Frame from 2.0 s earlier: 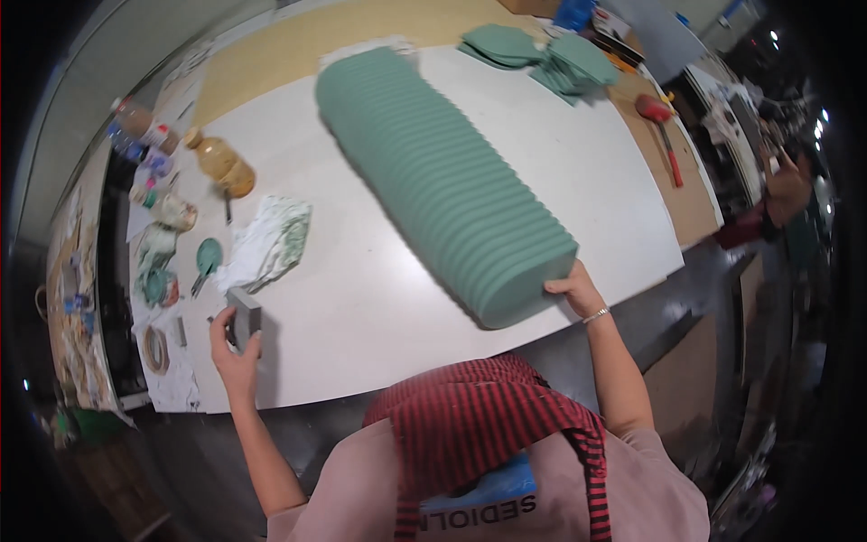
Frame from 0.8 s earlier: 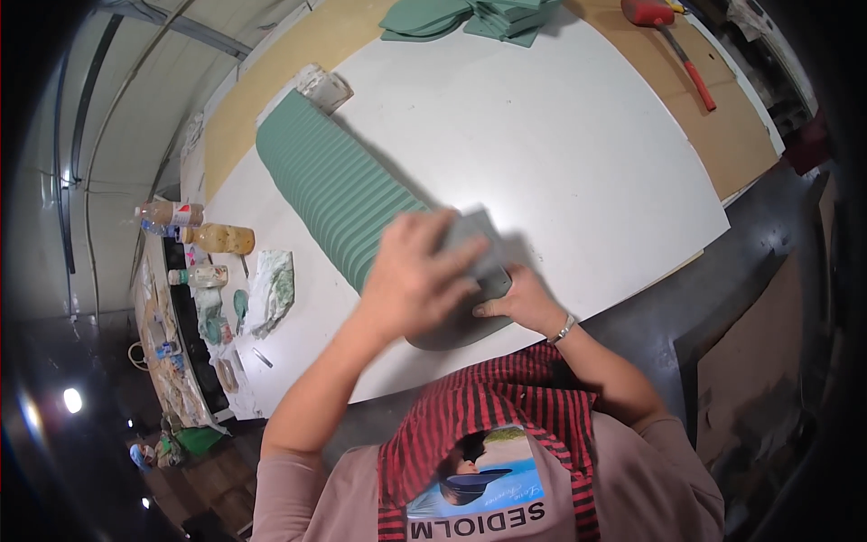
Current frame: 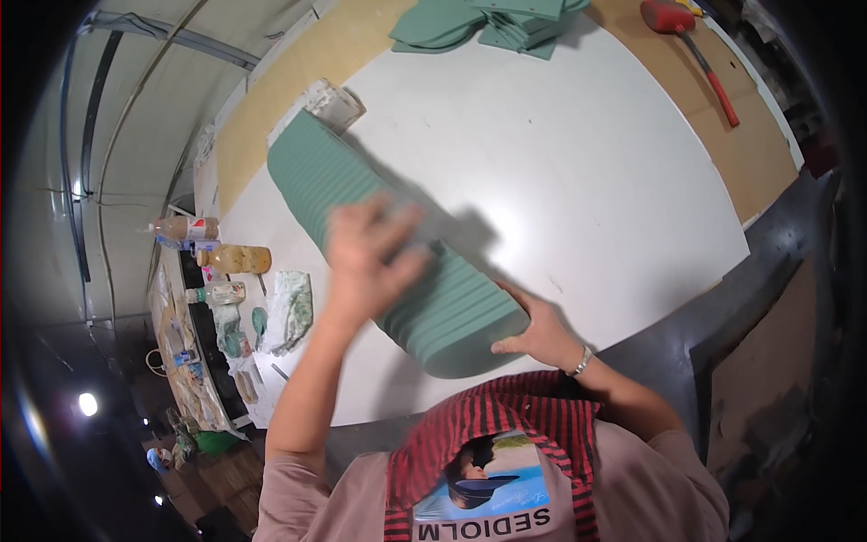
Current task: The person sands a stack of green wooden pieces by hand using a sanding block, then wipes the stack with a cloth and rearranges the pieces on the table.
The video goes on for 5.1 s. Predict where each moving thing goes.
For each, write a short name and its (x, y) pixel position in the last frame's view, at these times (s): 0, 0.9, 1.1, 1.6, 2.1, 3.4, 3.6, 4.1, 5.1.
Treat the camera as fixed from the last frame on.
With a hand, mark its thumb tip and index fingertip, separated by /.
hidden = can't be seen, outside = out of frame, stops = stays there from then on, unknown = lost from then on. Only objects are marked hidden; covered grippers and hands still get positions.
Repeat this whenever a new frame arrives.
gray sanding block: (410, 230) (343, 288) (402, 241) (377, 252) (426, 240) (417, 309) (471, 265) (386, 298) (353, 312)
left hand: (403, 245)/(404, 208) (359, 317)/(359, 276) (396, 283)/(404, 241) (382, 282)/(396, 245) (412, 289)/(430, 253) (425, 337)/(444, 305) (460, 305)/(482, 269) (394, 335)/(388, 299) (369, 334)/(350, 306)
right hand: (496, 349)/(497, 281) (498, 353)/(501, 284) (500, 351)/(502, 284) (498, 346)/(503, 281) (491, 345)/(472, 255) (494, 337)/(474, 256) (497, 339)/(475, 271) (439, 250)/(439, 215) (451, 241)/(456, 208)

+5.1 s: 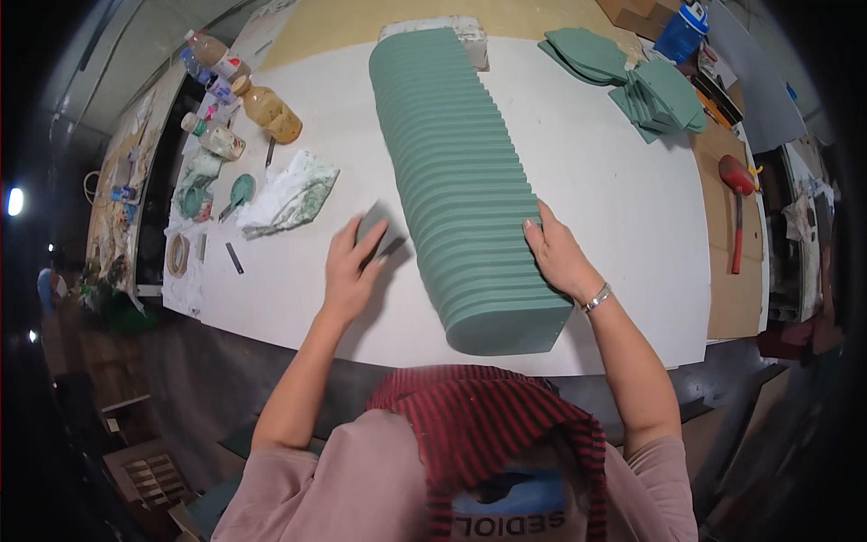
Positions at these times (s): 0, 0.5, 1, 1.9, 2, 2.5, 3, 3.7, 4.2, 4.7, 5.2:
gray sanding block: (379, 232) (420, 247) (390, 297) (446, 315) (450, 322) (417, 332) (454, 304) (502, 302) (410, 259) (419, 210) (373, 222)
left hand: (381, 263)/(383, 224) (414, 284)/(422, 244) (389, 319)/(398, 289) (441, 342)/(458, 308) (435, 347)/(455, 316) (417, 355)/(439, 326) (435, 334)/(465, 297) (484, 328)/(524, 298) (401, 300)/(427, 254) (405, 246)/(417, 209) (371, 245)/(383, 215)
right hand: (526, 222)/(532, 199) (478, 314)/(510, 241) (480, 304)/(520, 244) (516, 288)/(519, 247) (517, 287)/(519, 247) (528, 278)/(534, 237) (527, 283)/(540, 239) (509, 332)/(536, 302) (512, 327)/(572, 285) (472, 323)/(512, 272) (474, 325)/(516, 277)

